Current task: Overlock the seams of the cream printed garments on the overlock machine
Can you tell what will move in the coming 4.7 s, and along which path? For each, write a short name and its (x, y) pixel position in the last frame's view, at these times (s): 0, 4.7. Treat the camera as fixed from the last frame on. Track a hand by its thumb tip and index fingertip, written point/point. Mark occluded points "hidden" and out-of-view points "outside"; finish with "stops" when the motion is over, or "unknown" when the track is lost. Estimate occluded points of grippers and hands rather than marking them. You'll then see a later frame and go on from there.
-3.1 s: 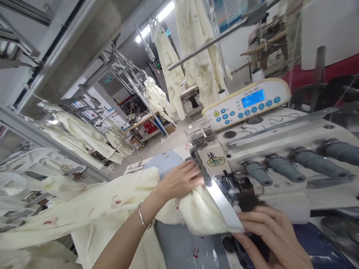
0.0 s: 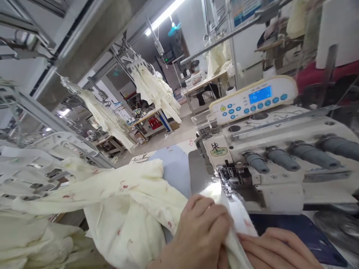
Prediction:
cream printed garment: (140, 205) (137, 195)
left hand: (230, 248)/(241, 235) (164, 163)/(162, 158)

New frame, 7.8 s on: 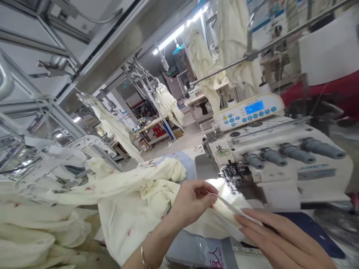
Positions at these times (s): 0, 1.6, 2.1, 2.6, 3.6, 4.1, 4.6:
cream printed garment: (151, 202) (161, 195) (164, 191) (163, 190) (164, 187) (153, 185) (150, 197)
white elastic cuff band: (231, 209) (242, 209) (238, 198) (237, 204) (235, 198) (227, 185) (226, 192)
left hand: (215, 199)/(219, 197) (226, 189)/(228, 195) (224, 187)/(226, 194) (220, 185)/(210, 183) (214, 188)/(220, 180) (204, 191)/(208, 192) (223, 221)/(214, 222)
right hand: (269, 250)/(242, 231) (261, 221)/(245, 209) unknown

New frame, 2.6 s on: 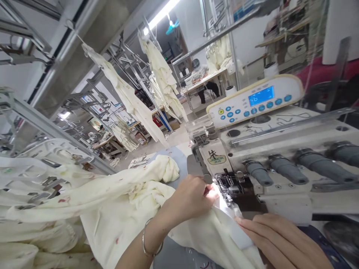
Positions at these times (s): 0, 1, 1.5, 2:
cream printed garment: (143, 205) (144, 200) (130, 200) (122, 220)
white elastic cuff band: (231, 223) (229, 214) (220, 197) (218, 212)
left hand: (212, 195)/(199, 195) (205, 201)/(212, 189) (193, 205)/(197, 207) (212, 256)/(201, 256)

